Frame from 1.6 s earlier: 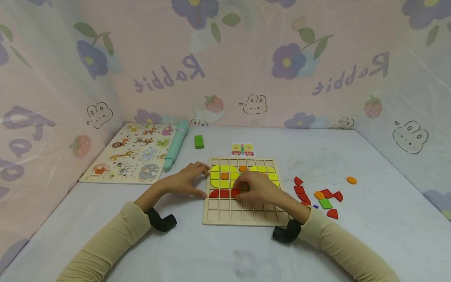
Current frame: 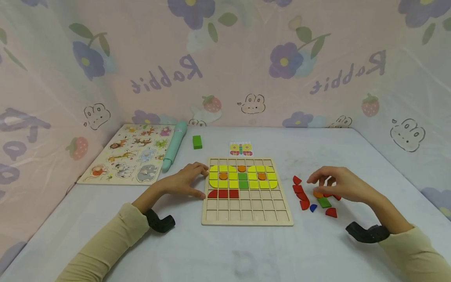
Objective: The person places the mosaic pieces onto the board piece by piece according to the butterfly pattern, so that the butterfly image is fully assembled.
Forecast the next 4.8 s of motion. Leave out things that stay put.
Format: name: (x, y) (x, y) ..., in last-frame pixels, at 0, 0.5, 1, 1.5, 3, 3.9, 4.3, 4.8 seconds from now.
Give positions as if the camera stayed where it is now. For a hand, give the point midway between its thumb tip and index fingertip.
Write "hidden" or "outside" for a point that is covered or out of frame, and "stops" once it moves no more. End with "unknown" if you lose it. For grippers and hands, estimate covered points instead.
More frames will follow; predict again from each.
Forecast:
green square tile: (324, 203) (323, 202) (321, 199) (272, 183) (245, 194) stops
red square tile: (298, 189) (298, 189) (298, 189) (298, 189) (298, 189) (298, 189) (298, 186) (284, 180)
right hand: (314, 187) (325, 203) (325, 200) (274, 186) (246, 193) (301, 190) (299, 188) (287, 182)

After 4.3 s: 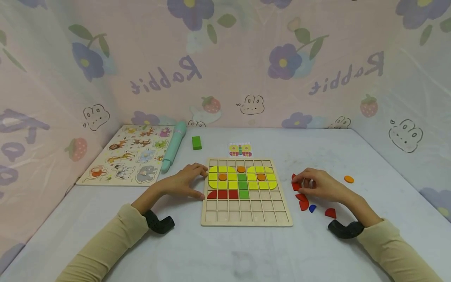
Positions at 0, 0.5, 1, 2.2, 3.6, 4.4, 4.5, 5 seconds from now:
red square tile: (297, 186) (284, 180) (258, 191) (255, 195) stops
red square tile: (325, 190) (325, 190) (325, 190) hidden (280, 178) (265, 194) stops
right hand: (298, 189) (286, 183) (259, 193) (285, 182) (281, 182) (266, 196) (266, 197) (285, 177)

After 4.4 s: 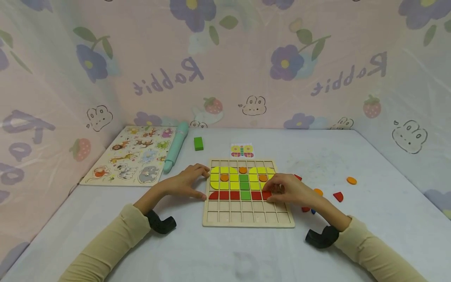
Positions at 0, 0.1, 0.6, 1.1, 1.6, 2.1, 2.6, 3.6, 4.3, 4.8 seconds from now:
red quarter-circle tile: (298, 178) (298, 178) (298, 178) (298, 178) (298, 178) (291, 177) (277, 194) stops
right hand: (268, 197) (268, 197) (287, 178) (299, 179) (298, 180) (291, 180) (277, 197) (283, 193) (341, 197) (338, 197)

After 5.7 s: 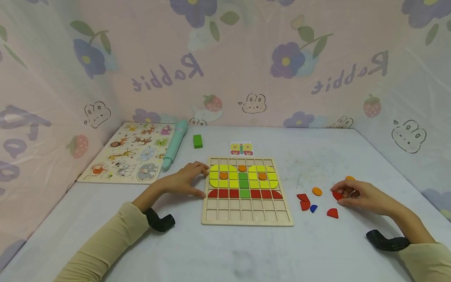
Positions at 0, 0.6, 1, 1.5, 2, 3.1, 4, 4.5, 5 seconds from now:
red quarter-circle tile: (338, 195) (290, 184) (234, 190) (248, 190) (282, 201) (280, 203) stops
right hand: (340, 198) (290, 188) (236, 193) (249, 194) (284, 203) (283, 204) (317, 181) (355, 184) (350, 182)

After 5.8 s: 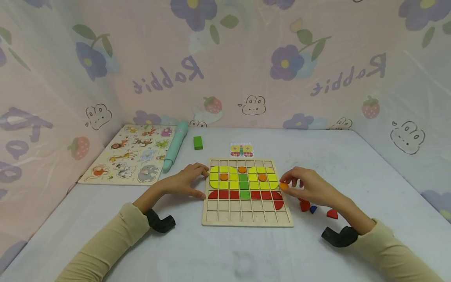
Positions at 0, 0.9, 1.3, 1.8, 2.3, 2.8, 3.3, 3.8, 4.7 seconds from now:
orange round tile: (284, 186) (269, 205) stops
red quarter-circle tile: (333, 214) (333, 214) (333, 214) (333, 214) (332, 214) (329, 207) (327, 207) (281, 195) (259, 204)
right hand: (286, 188) (270, 207) (270, 207) (299, 195) (331, 210) (328, 210) (330, 211) (286, 198) (260, 207)

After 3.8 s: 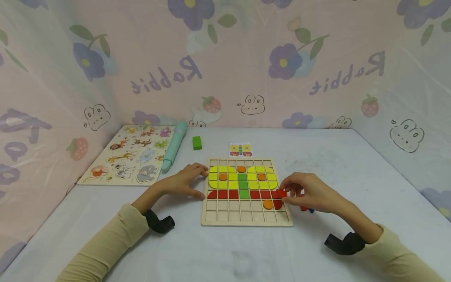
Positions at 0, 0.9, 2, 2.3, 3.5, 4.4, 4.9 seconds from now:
red quarter-circle tile: (280, 194) (258, 203) stops
blue semicircle tile: (311, 211) (311, 211) (311, 211) (311, 211) (277, 195) (244, 203) (244, 202)
right hand: (285, 198) (259, 207) (295, 187) (313, 196) (281, 197) (247, 205) (248, 204)

